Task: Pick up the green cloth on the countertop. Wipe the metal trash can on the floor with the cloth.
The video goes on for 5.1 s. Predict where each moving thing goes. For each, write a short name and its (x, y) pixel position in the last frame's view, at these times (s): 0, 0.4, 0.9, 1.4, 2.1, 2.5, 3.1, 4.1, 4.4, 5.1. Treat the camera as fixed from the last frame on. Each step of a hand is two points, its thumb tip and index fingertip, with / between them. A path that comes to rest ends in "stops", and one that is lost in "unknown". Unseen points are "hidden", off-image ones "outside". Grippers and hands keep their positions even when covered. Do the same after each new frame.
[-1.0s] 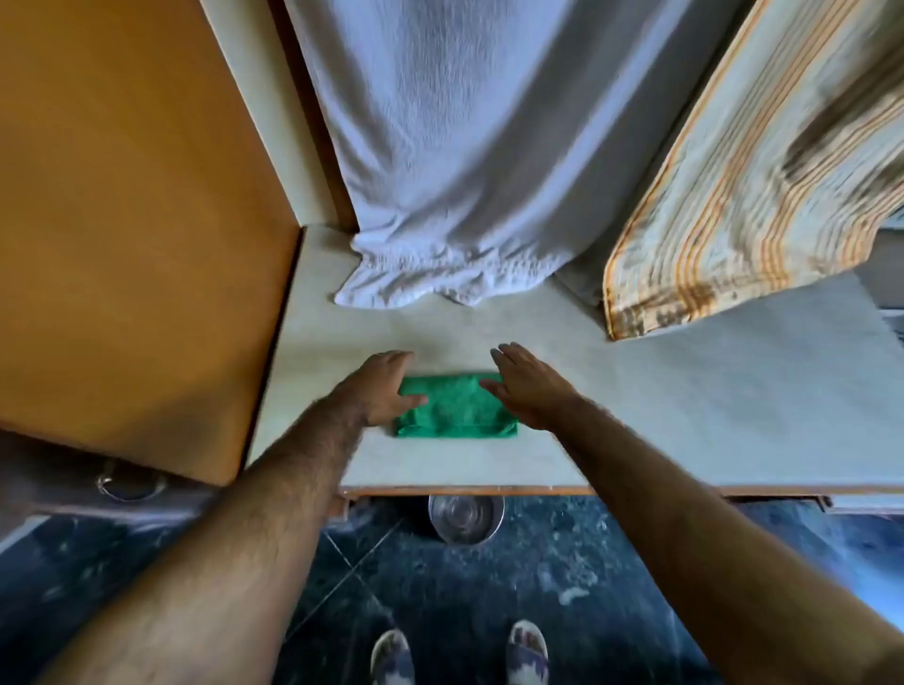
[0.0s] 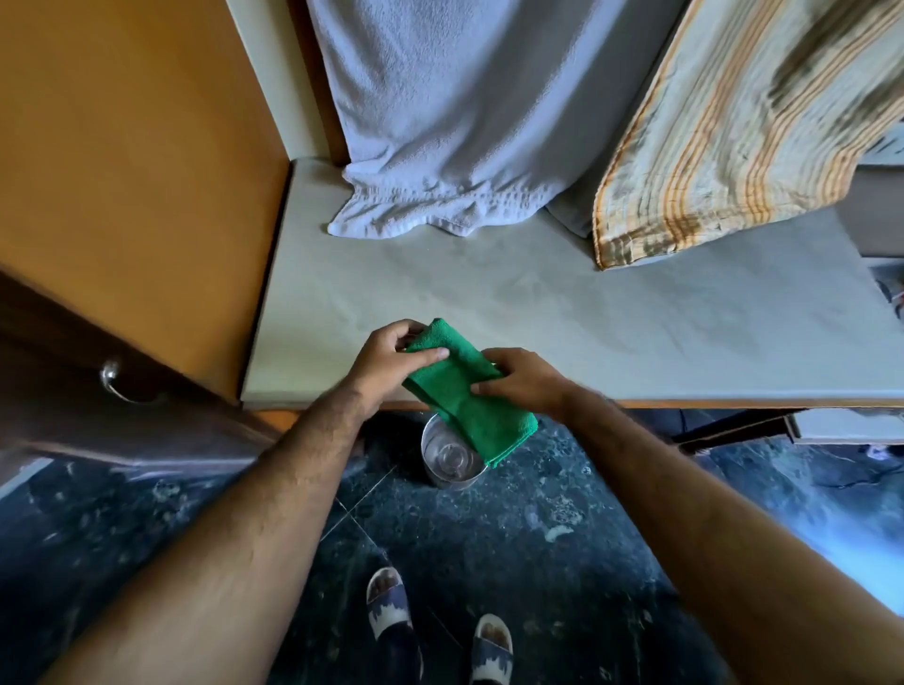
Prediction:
folded green cloth: (468, 394) (461, 486) (409, 499) (401, 481) (423, 471) (437, 470) (424, 494) (443, 462) (429, 498) (427, 483)
perforated metal trash can: (452, 452) (452, 452) (452, 452) (452, 458) (435, 486) (438, 490) (443, 506) (438, 503) (445, 502) (436, 489)
left hand: (446, 356)/(436, 342) (440, 448)/(419, 443) (413, 473)/(399, 468) (405, 466)/(406, 461) (422, 453)/(421, 456) (436, 445)/(436, 457) (419, 467)/(414, 478) (441, 443)/(445, 451) (428, 484)/(421, 477) (427, 473)/(416, 467)
right hand: (472, 388)/(467, 371) (459, 473)/(456, 458) (413, 517)/(405, 495) (443, 485)/(446, 479) (444, 491)/(448, 483) (467, 497)/(458, 475) (464, 504)/(461, 490) (463, 509)/(456, 499) (460, 482)/(460, 473) (457, 484)/(461, 469)

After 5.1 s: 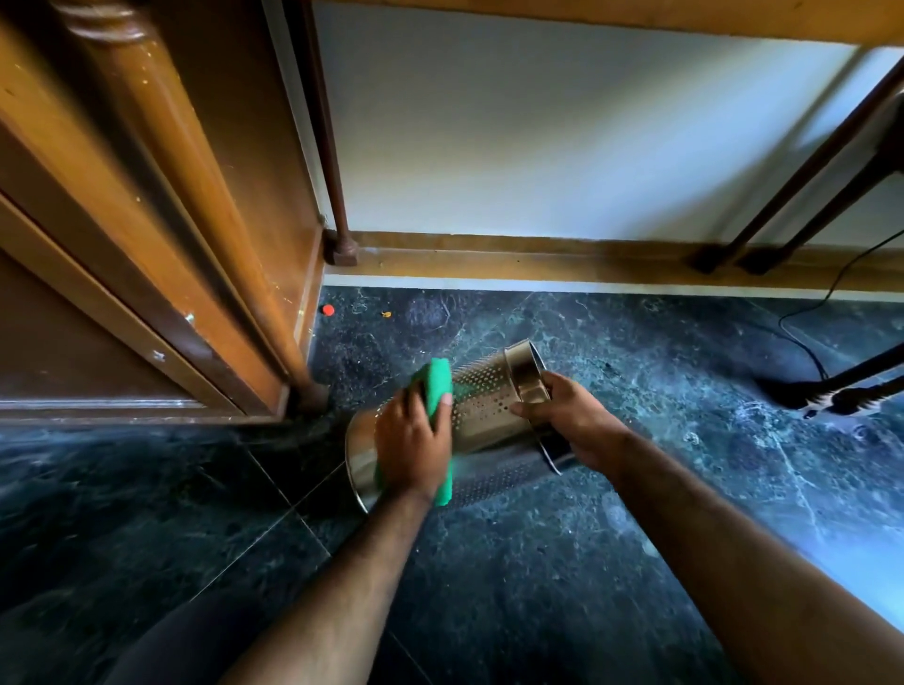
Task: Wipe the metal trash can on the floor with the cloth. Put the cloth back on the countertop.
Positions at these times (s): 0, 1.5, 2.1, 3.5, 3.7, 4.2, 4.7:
folded green cloth: (442, 424) (426, 429) (437, 343) (604, 40) hidden hidden outside
perforated metal trash can: (463, 431) (471, 459) (494, 386) hidden hidden (525, 317) (525, 317)
left hand: (444, 398)/(421, 396) (419, 390)/(420, 413) (426, 299)/(436, 317) outside/(415, 59) unknown
right hand: (508, 413)/(512, 389) (516, 439)/(509, 417) (494, 410)/(487, 387) outside unknown

